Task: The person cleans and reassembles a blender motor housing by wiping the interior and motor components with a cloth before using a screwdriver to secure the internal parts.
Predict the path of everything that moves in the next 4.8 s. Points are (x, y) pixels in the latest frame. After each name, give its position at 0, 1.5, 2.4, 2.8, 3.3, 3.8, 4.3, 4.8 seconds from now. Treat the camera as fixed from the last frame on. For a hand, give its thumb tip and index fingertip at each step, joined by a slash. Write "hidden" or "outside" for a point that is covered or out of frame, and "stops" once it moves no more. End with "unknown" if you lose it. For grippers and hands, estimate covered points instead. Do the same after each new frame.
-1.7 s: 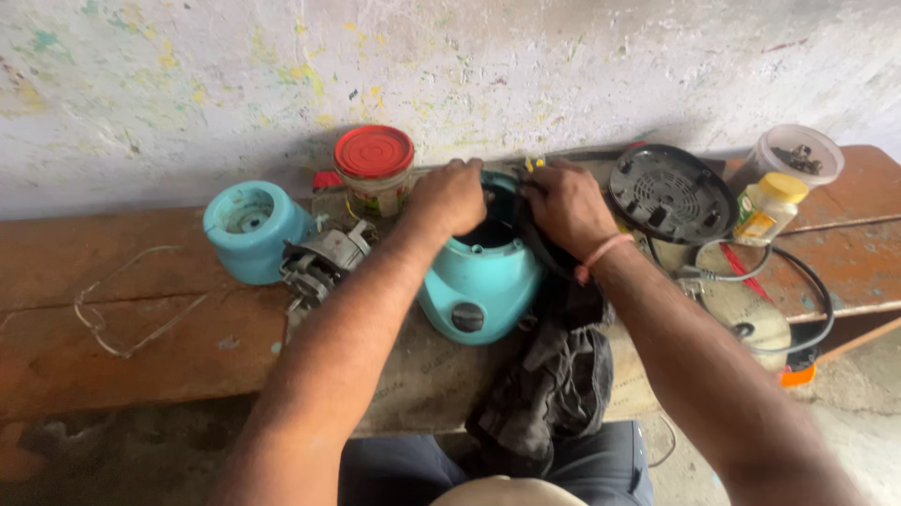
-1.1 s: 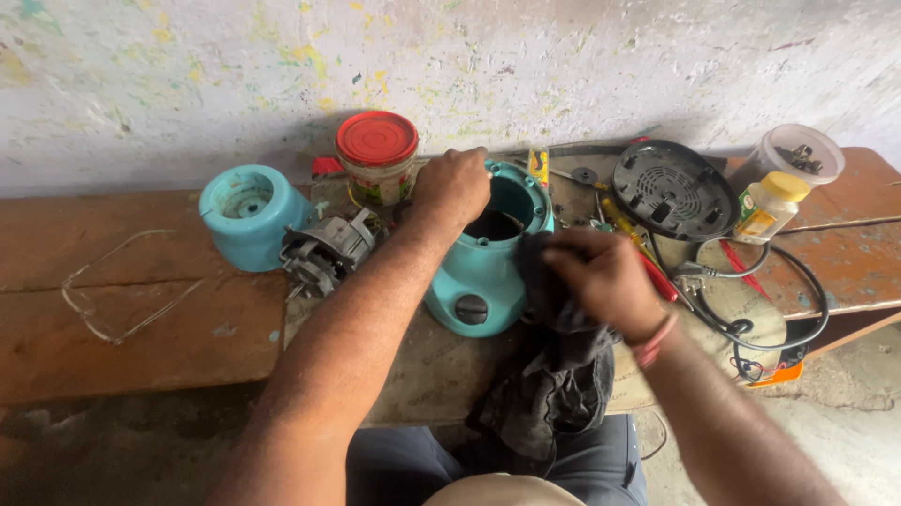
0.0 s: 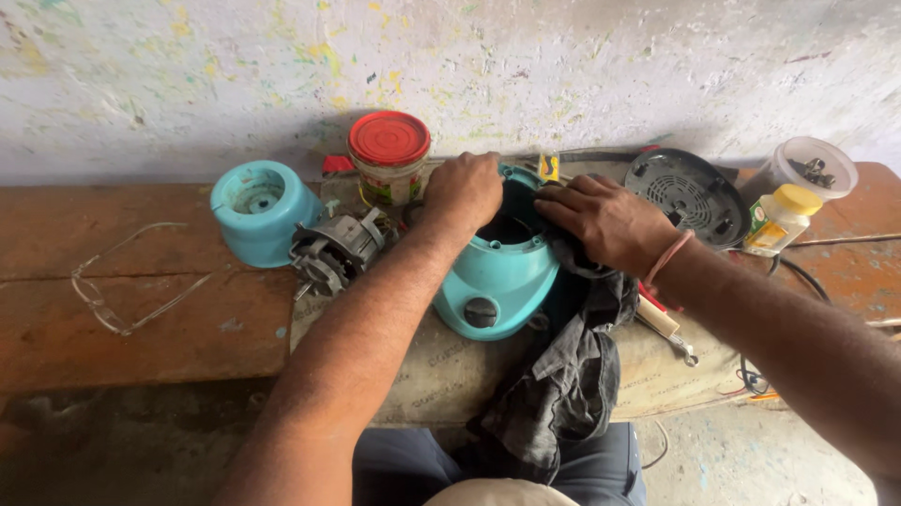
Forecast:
right hand: (572, 235)/(540, 200) (555, 235)/(530, 213) (540, 214)/(532, 202) (582, 216)/(563, 204) (524, 192)/(522, 181) (513, 178)/(521, 177) (536, 176)/(547, 186) (531, 172)/(529, 165)

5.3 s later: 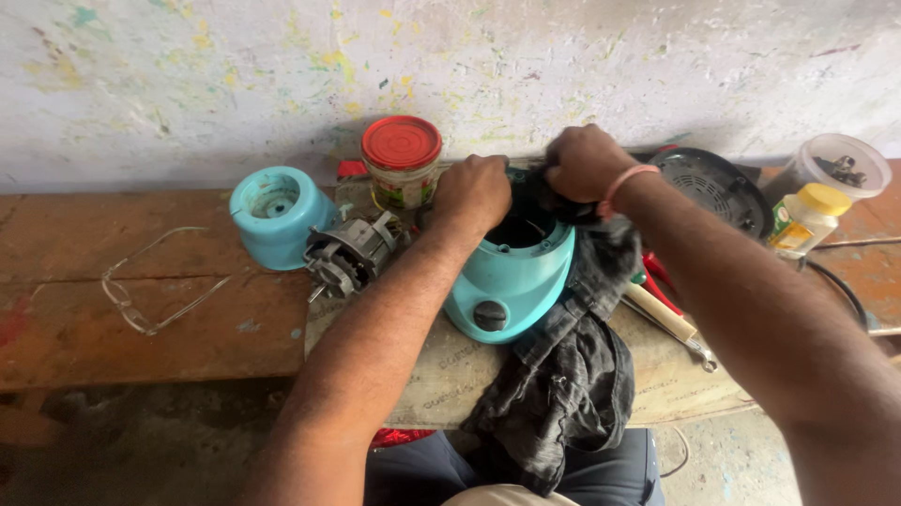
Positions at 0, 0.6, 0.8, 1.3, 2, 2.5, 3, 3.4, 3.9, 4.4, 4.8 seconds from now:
dark grey cloth rag: (566, 351) (571, 349) (571, 353) (571, 352) (541, 381) (492, 373) (489, 373) (491, 376) (488, 373) (469, 354) (461, 353)
left hand: (496, 176)/(502, 174) (503, 179)/(502, 176) (496, 173)/(494, 166) (498, 178)/(484, 169) (533, 287)/(516, 233) (491, 178)/(492, 156) (497, 184)/(490, 181) (505, 173)/(501, 175) (505, 180)/(498, 179) (480, 167)/(474, 153) (489, 171)/(481, 163)
right hand: (554, 171)/(554, 166) (560, 178)/(561, 169) (524, 162)/(519, 159) (554, 179)/(564, 172) (559, 319)/(537, 278) (535, 189)/(533, 161) (535, 198)/(529, 164) (530, 198)/(523, 170) stops

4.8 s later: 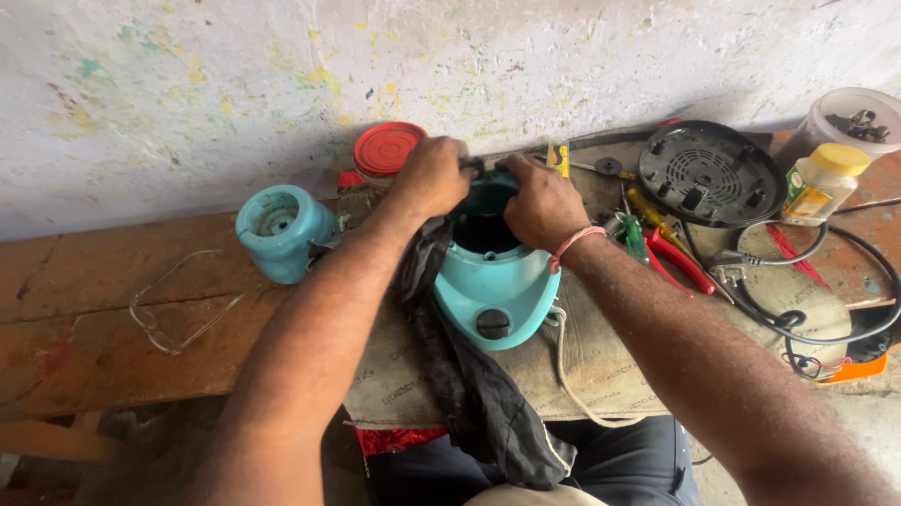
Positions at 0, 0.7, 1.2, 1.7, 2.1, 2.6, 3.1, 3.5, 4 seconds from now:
dark grey cloth rag: (462, 358) (457, 377) (463, 381) (463, 385) (460, 384) (455, 378) stops
left hand: (473, 174)/(465, 167) (453, 192)/(452, 177) (460, 194)/(457, 187) (463, 192)/(464, 187) (461, 202)/(461, 196) (442, 225)/(457, 215) (426, 224)/(448, 219) (429, 226)/(446, 225) (441, 229)/(454, 222)
right hand: (519, 198)/(500, 168) (539, 191)/(525, 165) stops

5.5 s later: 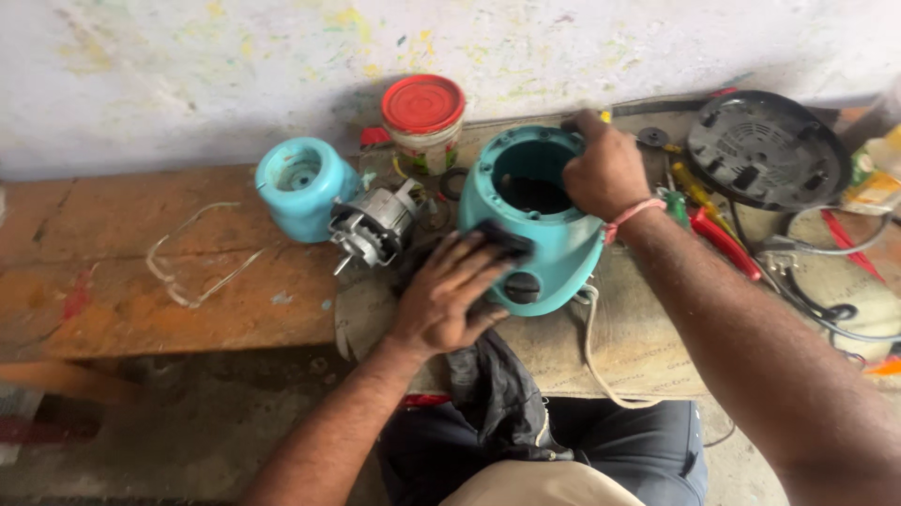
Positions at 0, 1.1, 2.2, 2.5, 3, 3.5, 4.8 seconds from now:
dark grey cloth rag: (486, 365) (448, 360) (605, 357) (573, 344) (595, 361) (587, 382) (577, 356)
left hand: (511, 316)/(513, 255) (394, 273)/(387, 247) (515, 137)/(494, 100) (502, 151)/(489, 117) (503, 156)/(486, 116) (510, 151)/(492, 125) (516, 159)/(484, 110)
right hand: (580, 156)/(563, 127) (617, 131)/(626, 104) (605, 216)/(621, 199) (563, 293)/(560, 254) (589, 242)/(590, 218) (561, 347)/(547, 324) (581, 307)/(537, 276)

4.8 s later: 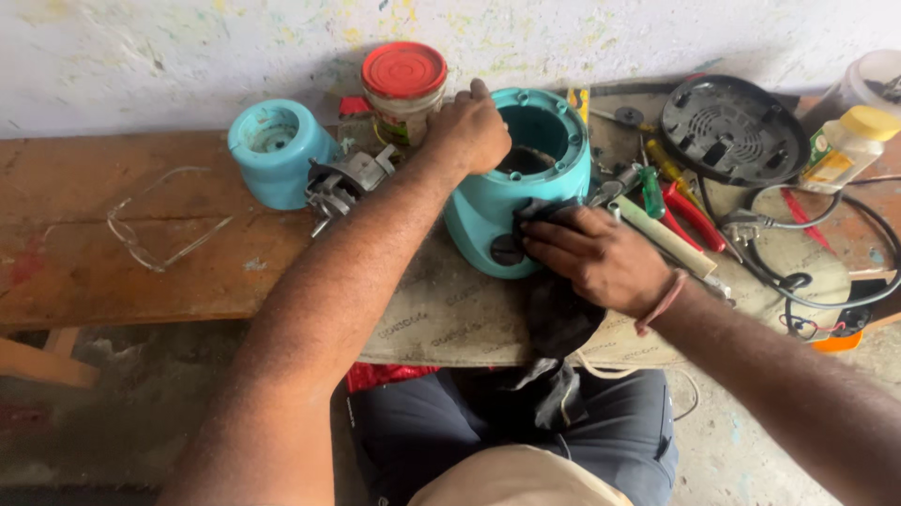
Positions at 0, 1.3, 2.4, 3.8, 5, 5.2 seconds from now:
dark grey cloth rag: (559, 312) (548, 345) (571, 296) (569, 294) (571, 262) (589, 276)
right hand: (563, 266)/(522, 234) (533, 299)/(529, 256) (592, 170)/(594, 166) (574, 253)/(574, 224) (570, 249)/(575, 220) (612, 149)/(602, 122)

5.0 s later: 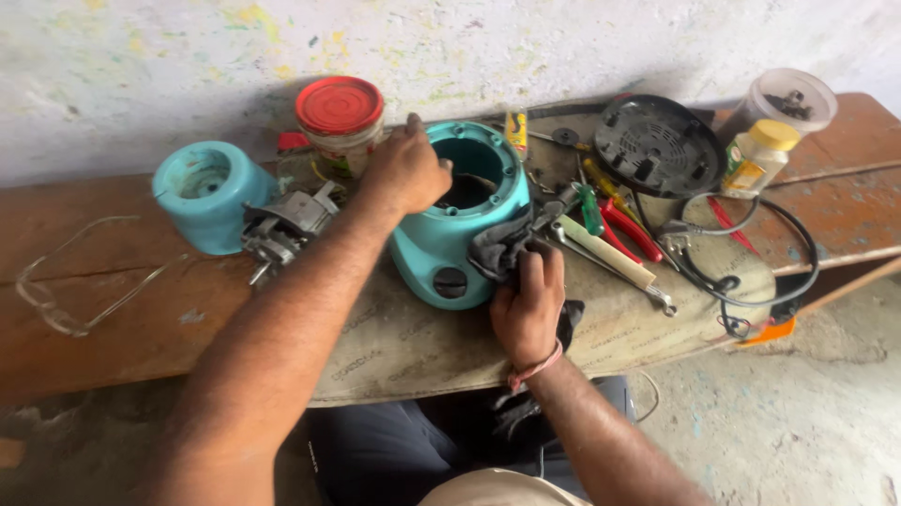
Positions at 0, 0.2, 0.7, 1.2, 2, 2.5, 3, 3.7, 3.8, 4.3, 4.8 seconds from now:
dark grey cloth rag: (518, 288) (539, 298) (493, 297) (552, 342) (385, 439) (430, 364) (399, 359) (407, 306) (413, 325) (395, 295) (395, 300)
teal blender housing with black knob: (459, 221) (461, 223) (459, 220) (448, 255) (448, 255) (448, 255) (445, 234) (461, 215) (465, 215) (465, 215) (470, 209)
left hand: (445, 166)/(407, 115) (446, 174)/(410, 117) (445, 148)/(404, 106) (531, 423)/(504, 335) (334, 403)/(365, 359) (444, 449)/(418, 347) (397, 249)/(391, 235) (395, 144)/(397, 157) (401, 198)/(388, 193) (413, 131)/(413, 146) (414, 147)/(405, 154)
right hand: (517, 276)/(518, 248) (549, 177)/(537, 153) (481, 291)/(472, 266) (575, 303)/(554, 274) (531, 391)/(538, 399) (441, 412)/(440, 368) (438, 178)/(449, 188) (437, 194)/(460, 209) stops

